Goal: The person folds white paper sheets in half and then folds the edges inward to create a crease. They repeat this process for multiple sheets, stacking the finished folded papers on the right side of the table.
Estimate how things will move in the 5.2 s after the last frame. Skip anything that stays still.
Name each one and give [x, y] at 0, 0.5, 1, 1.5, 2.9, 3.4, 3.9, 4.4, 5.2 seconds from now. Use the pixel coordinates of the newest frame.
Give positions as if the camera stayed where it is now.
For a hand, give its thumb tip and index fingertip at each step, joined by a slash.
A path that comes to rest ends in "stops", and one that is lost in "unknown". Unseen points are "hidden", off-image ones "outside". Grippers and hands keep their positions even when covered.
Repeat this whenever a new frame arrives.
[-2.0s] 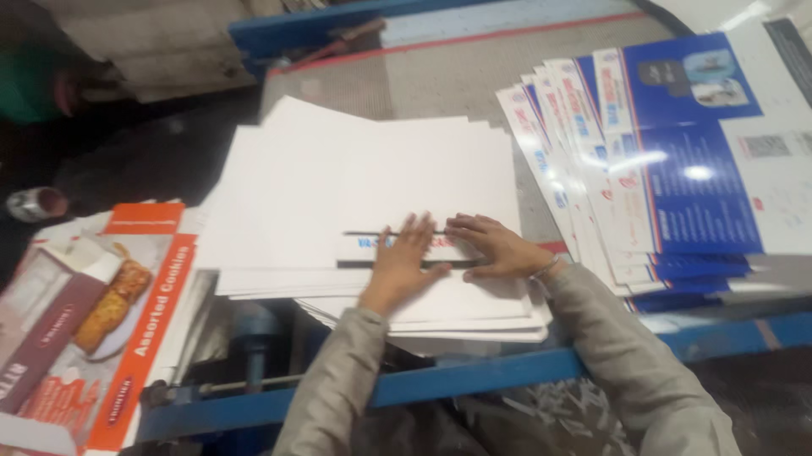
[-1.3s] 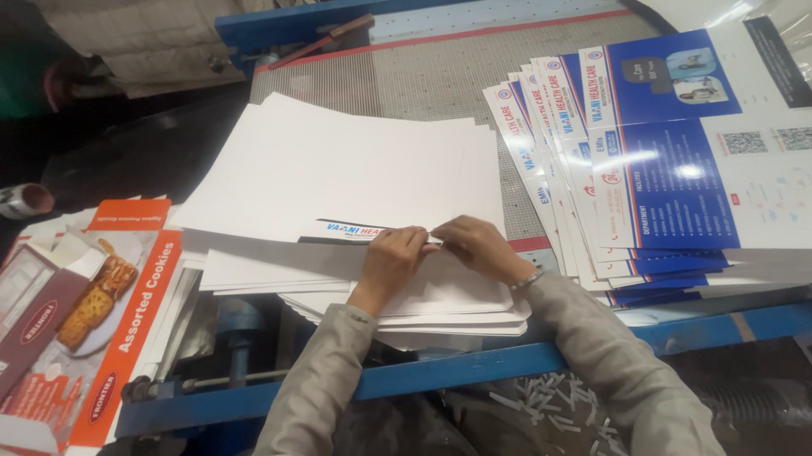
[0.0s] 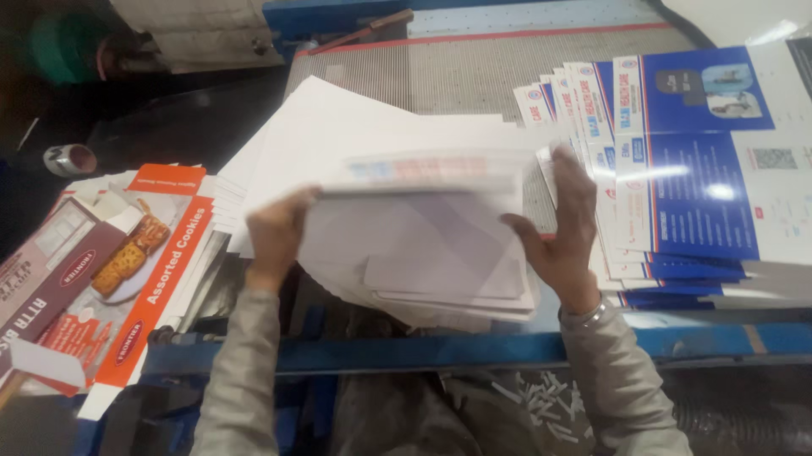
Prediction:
white and blue printed paper folder: [412, 177] [708, 110] [766, 146] [706, 168] [665, 161] stops
white and blue printed paper folder: [368, 133] [368, 133] [368, 133] [368, 133] [374, 187] [372, 176] [372, 171] stops
left hand: [311, 195]/[315, 189] outside/[467, 28] [623, 116]/[621, 132] [578, 154]/[573, 169] [478, 294]/[470, 261] [479, 269]/[474, 252] [468, 244]/[471, 235] [466, 254]/[475, 243] [468, 247]/[471, 241]
right hand: [502, 214]/[552, 164] [638, 234]/[698, 215] outside outside [499, 271]/[505, 260] [490, 249]/[490, 245] [481, 239]/[478, 227] stops

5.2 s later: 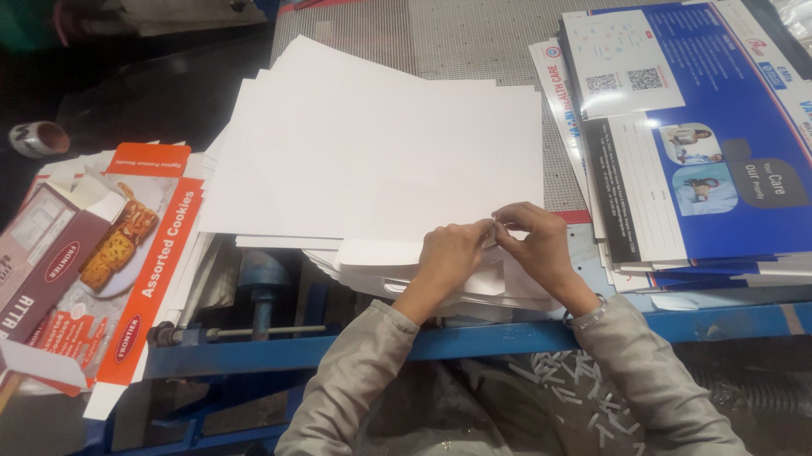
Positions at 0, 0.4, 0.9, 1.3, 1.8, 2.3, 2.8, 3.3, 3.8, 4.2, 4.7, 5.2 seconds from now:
white tape backing strip: hidden hidden hidden [520, 218] [542, 225] [565, 233] hidden hidden hidden hidden hidden hidden
left hand: [488, 233]/[490, 226] [488, 232]/[490, 227] [490, 232]/[492, 227] [489, 230]/[489, 224] [487, 230]/[489, 224] [473, 217]/[473, 212] [481, 224]/[477, 217] [424, 217]/[394, 206] [426, 213]/[407, 179] [430, 217]/[422, 176] [427, 209]/[419, 172] [449, 215]/[447, 190]
right hand: [497, 225]/[496, 215] [501, 222]/[499, 213] [497, 226]/[497, 215] [509, 213]/[511, 207] [497, 222]/[497, 214] [575, 231]/[580, 223] [501, 230]/[501, 213] [498, 225]/[501, 221] [506, 240]/[503, 235] [426, 252]/[430, 223] [436, 199]/[440, 155] [430, 158]/[456, 100]

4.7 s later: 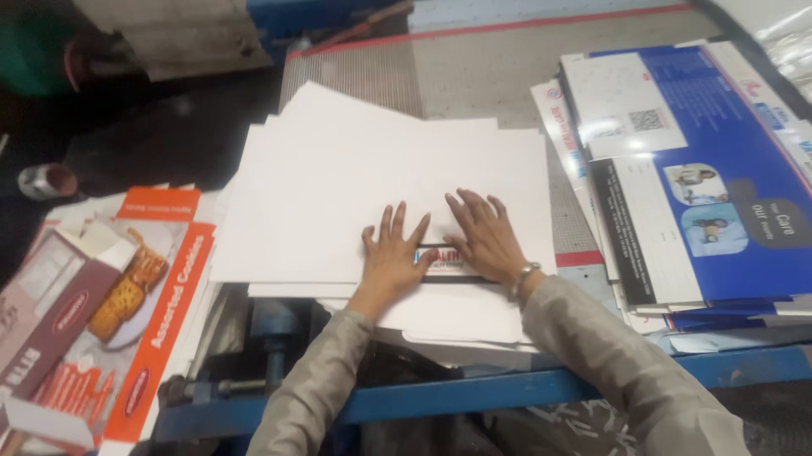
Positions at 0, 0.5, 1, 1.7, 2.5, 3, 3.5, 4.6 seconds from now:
white and blue printed paper folder: [691, 171] [691, 171] [720, 185] [719, 156] [727, 239] [702, 223] [718, 198] [765, 172]
white and blue printed paper folder: [387, 203] [387, 206] [386, 219] [404, 226] [404, 226] [404, 226] [404, 226] [385, 217]
left hand: [438, 250]/[428, 211] [460, 255]/[456, 229] [460, 255]/[454, 224] [527, 304]/[517, 270] [518, 221]/[534, 224] [514, 207]/[502, 195] [607, 234]/[596, 215] [462, 260]/[461, 246]
right hand: [447, 239]/[450, 196] [445, 205]/[470, 148] [629, 174]/[695, 128] outside [715, 391]/[686, 356] outside [664, 277]/[664, 269] [537, 271]/[531, 257]

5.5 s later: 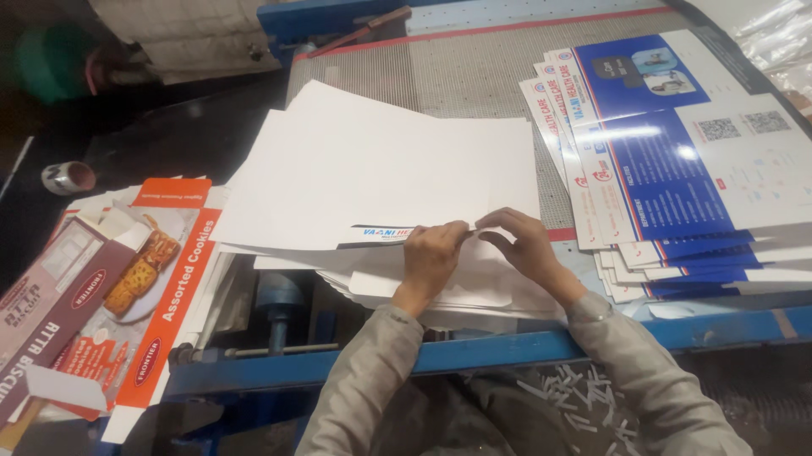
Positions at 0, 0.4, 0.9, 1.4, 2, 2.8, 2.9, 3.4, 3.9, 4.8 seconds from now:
white and blue printed paper folder: [387, 181] [386, 176] [396, 177] [457, 79] [702, 146] [691, 138] stops
left hand: [467, 236]/[466, 234] [496, 242]/[481, 237] [495, 248]/[476, 258] [353, 202]/[290, 192] [463, 294]/[448, 241] [482, 259]/[474, 257] [479, 262]/[475, 258] [477, 266]/[472, 263] stops
right hand: [481, 235]/[480, 224] [489, 239]/[491, 233] [483, 256]/[492, 252] [663, 164]/[658, 160] outside [483, 255]/[482, 246] [481, 256]/[479, 243] [477, 258]/[474, 251] stops

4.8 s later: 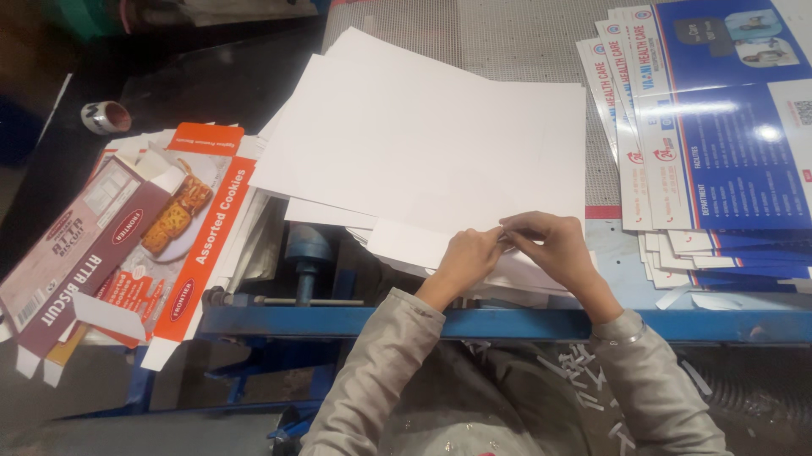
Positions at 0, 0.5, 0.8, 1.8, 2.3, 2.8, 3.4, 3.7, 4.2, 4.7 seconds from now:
white tape backing strip: hidden [532, 228] [794, 299] outside stops
left hand: [507, 241]/[504, 234] [517, 242]/[505, 240] [523, 245]/[513, 234] [427, 213]/[414, 202] [444, 207]/[434, 176] [450, 220]/[441, 181] [498, 188]/[502, 160] [493, 206]/[501, 171] [495, 202]/[489, 170] [513, 197]/[487, 187]
right hand: [510, 235]/[506, 223] [539, 227]/[545, 219] [752, 317]/[774, 311] [546, 220]/[549, 221] [541, 216]/[548, 222] [411, 237]/[399, 206] [509, 121]/[530, 81] [488, 150]/[517, 102] [524, 231]/[515, 199] [513, 210]/[512, 197]

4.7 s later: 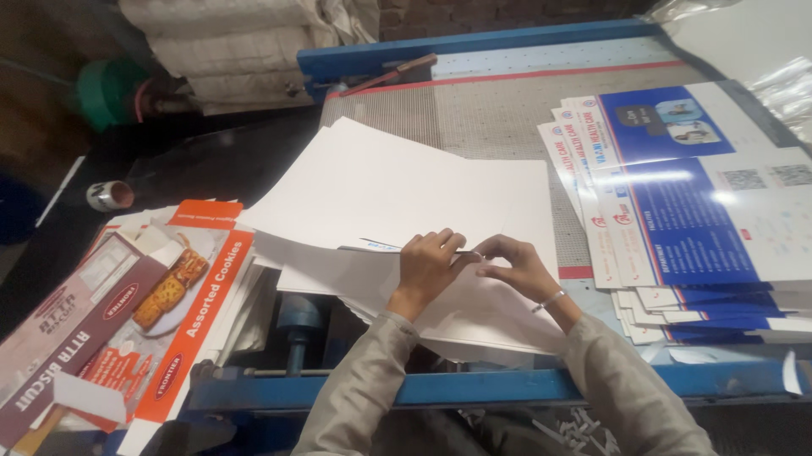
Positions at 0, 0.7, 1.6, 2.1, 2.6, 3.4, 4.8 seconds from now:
white and blue printed paper folder: [406, 203] [406, 203] [601, 116] [637, 140] [691, 177] stops
white and blue printed paper folder: hidden hidden [425, 224] [425, 224] [425, 224] [416, 229] [376, 201]
left hand: [480, 258]/[457, 249] [480, 252]/[466, 264] [473, 243]/[450, 209] [471, 252]/[458, 225] [506, 342]/[501, 281] [509, 357]/[511, 291] [476, 273]/[471, 270]
right hand: [483, 269]/[481, 258] [474, 268]/[481, 263] [738, 162]/[748, 168] unknown

